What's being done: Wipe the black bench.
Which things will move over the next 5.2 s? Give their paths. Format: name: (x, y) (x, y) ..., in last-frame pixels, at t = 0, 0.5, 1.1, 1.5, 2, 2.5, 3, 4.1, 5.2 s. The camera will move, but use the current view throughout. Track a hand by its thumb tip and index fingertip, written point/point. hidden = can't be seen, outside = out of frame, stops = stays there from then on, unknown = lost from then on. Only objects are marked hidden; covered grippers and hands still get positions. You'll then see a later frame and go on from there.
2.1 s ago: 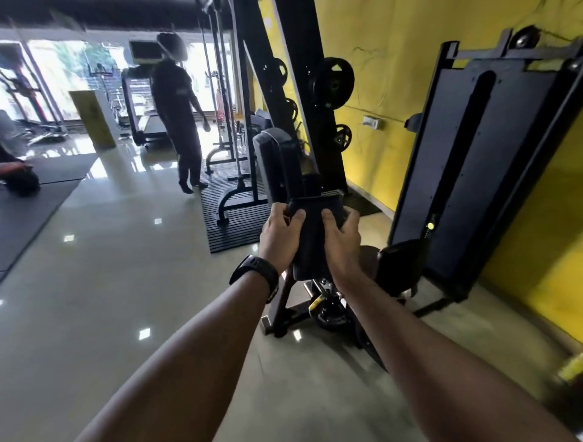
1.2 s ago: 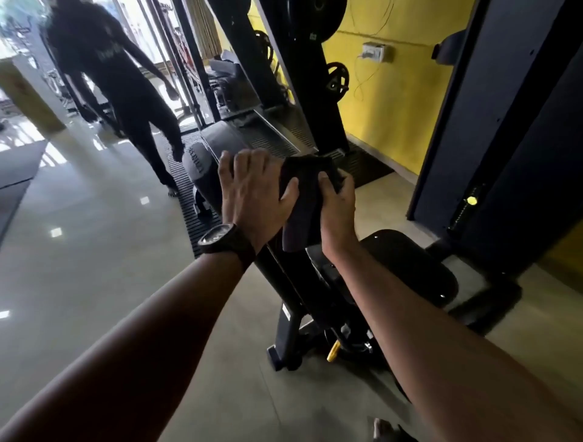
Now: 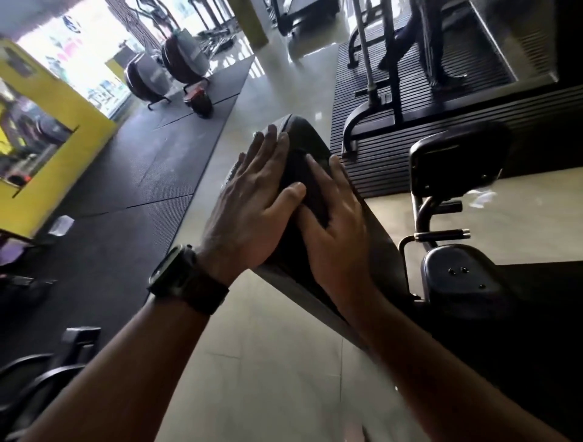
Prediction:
dark folded cloth: (305, 187) (305, 176) (314, 177) (321, 161) (312, 151) (309, 150) (317, 184) (348, 218) (323, 173)
left hand: (300, 182)/(286, 126) (304, 172)/(289, 122) (302, 167)/(290, 121) (299, 160)/(286, 116) (300, 159)/(285, 116) (299, 159)/(286, 115) (299, 159)/(291, 114) (298, 164)/(287, 115) (302, 169)/(291, 109)
right hand: (298, 199)/(310, 153) (303, 173)/(308, 135) (313, 179)/(323, 145) (317, 155)/(324, 131) (312, 153)/(316, 123) (305, 157)/(309, 122) (304, 200)/(309, 149) (338, 221)/(347, 192) (309, 177)/(315, 140)

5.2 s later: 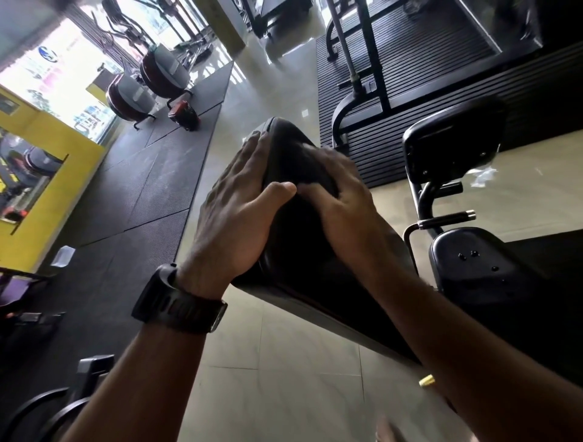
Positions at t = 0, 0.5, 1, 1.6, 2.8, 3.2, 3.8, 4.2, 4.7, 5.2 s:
dark folded cloth: (314, 178) (299, 150) (297, 138) (334, 175) (346, 231) (348, 213) (326, 192) (321, 166) (327, 181) (340, 204)
left hand: (290, 179)/(270, 113) (291, 177)/(276, 115) (293, 180)/(274, 112) (294, 186)/(273, 116) (313, 202)/(301, 139) (312, 187)/(306, 133) (318, 177)/(310, 127) (322, 177)/(310, 126) (331, 186)/(311, 127) (330, 193)/(311, 130)
right hand: (300, 185)/(301, 144) (287, 156)/(289, 119) (290, 143)/(288, 112) (328, 163)/(327, 141) (337, 238)/(345, 203) (342, 217)/(351, 188) (322, 196)/(326, 157) (320, 165)/(322, 136) (324, 185)/(326, 150) (332, 209)/(338, 172)

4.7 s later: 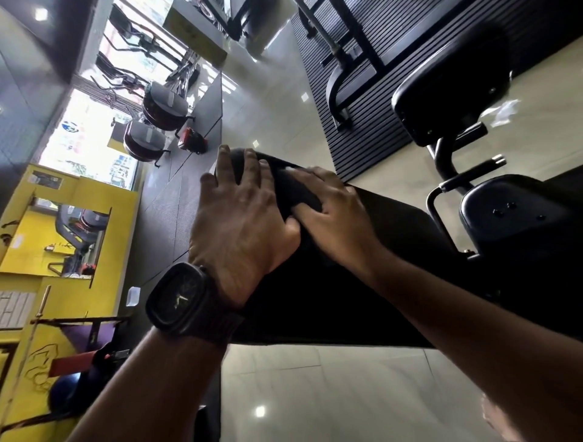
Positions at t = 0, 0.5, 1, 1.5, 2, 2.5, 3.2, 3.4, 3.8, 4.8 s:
dark folded cloth: (298, 196) (317, 216) (338, 237) (361, 252) (354, 254) (333, 227) (335, 182) (322, 184) (336, 195) (348, 216)
left hand: (297, 205)/(262, 148) (300, 211)/(264, 151) (301, 220)/(268, 160) (309, 227)/(279, 171) (313, 222)/(287, 171) (304, 205)/(290, 164) (313, 202)/(294, 162) (311, 201)/(296, 162) (317, 205)/(298, 163) (323, 213)/(306, 172)
right hand: (294, 203)/(289, 163) (309, 225)/(307, 183) (332, 247)/(335, 208) (353, 257)/(358, 221) (347, 261)/(354, 224) (329, 233)/(329, 195) (331, 182)/(331, 157) (313, 189)/(308, 159) (328, 199)/(327, 172) (342, 224)/(344, 189)

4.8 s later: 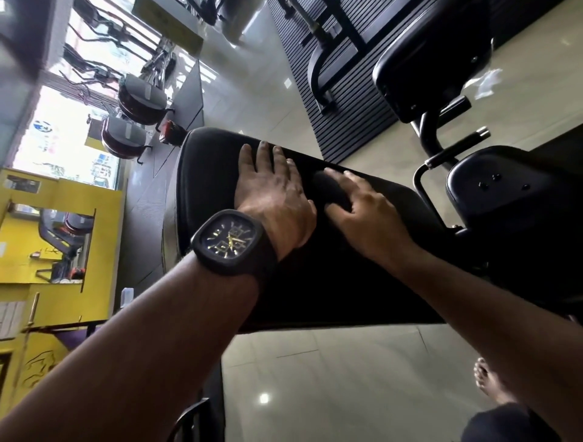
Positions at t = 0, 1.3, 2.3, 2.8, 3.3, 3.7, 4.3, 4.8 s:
dark folded cloth: (332, 195) (350, 234) (383, 247) (375, 247) (348, 222) (348, 207) (322, 176) (321, 167)
left hand: (305, 192)/(284, 150) (319, 210)/(295, 163) (320, 213)/(296, 168) (323, 212)/(299, 166) (320, 202)/(291, 151) (320, 201)/(289, 149) (317, 192)/(291, 149) (325, 198)/(298, 151)
right hand: (325, 204)/(327, 167) (349, 247)/(348, 205) (379, 253)/(381, 223) (372, 256)/(374, 224) (348, 233)/(342, 197) (342, 213)/(342, 184) (319, 183)/(309, 152) (320, 176)/(309, 146)

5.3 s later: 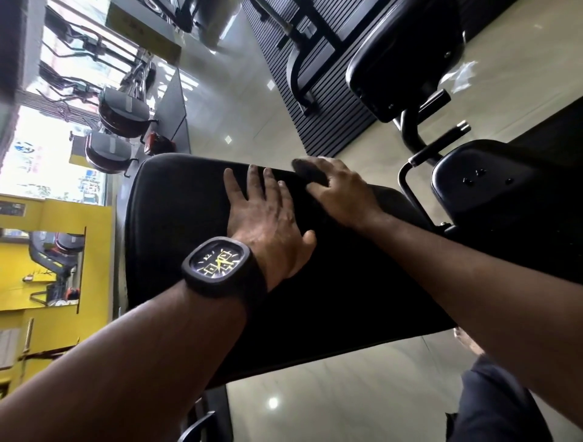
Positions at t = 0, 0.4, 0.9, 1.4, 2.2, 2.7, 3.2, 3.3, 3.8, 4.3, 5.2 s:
dark folded cloth: (311, 175) (322, 201) (342, 216) (356, 230) (367, 251) (389, 262) (393, 264) (383, 286) (353, 252) (344, 219) (325, 184)
left hand: (310, 224)/(278, 173) (315, 226)/(283, 175) (323, 236)/(294, 182) (326, 241)/(299, 186) (332, 249)/(309, 197) (337, 259)/(313, 208) (348, 258)/(319, 204) (350, 256)/(320, 203) (342, 250)/(315, 195) (341, 236)/(314, 187) (339, 228)/(300, 172)
right hand: (309, 185)/(302, 157) (321, 213)/(314, 179) (338, 227)/(336, 194) (353, 238)/(354, 208) (365, 261)/(362, 228) (384, 268)/(386, 239) (388, 272)/(391, 243) (378, 290)/(379, 253) (353, 262)/(345, 226) (343, 229)/(331, 196) (328, 193)/(318, 166)

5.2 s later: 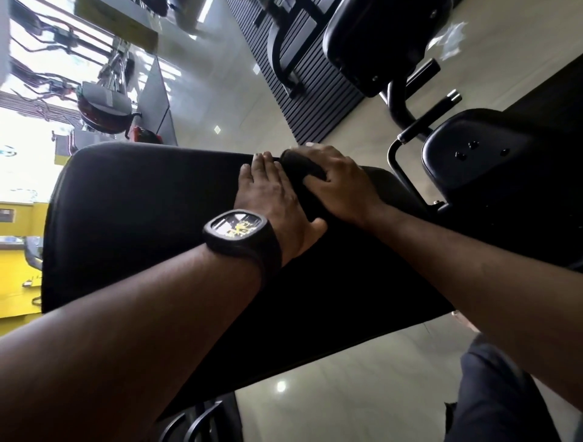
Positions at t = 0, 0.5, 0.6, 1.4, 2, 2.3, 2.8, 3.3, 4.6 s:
dark folded cloth: (302, 169) (313, 156) (325, 166) (352, 182) (355, 217) (380, 224) (369, 226) (373, 236) (390, 249)
left hand: (318, 216)/(273, 156) (328, 215)/(291, 157) (331, 215)/(294, 158) (346, 226)/(313, 171) (353, 231)/(323, 179) (356, 237)/(327, 184) (364, 242)/(335, 192) (367, 245)/(342, 194) (387, 259)/(357, 204)
right hand: (305, 177)/(294, 149) (312, 165)/(309, 144) (322, 173)/(321, 153) (348, 190)/(346, 169) (353, 229)/(342, 196) (374, 231)/(371, 207) (366, 234)/(361, 208) (372, 246)/(359, 213) (391, 261)/(384, 225)

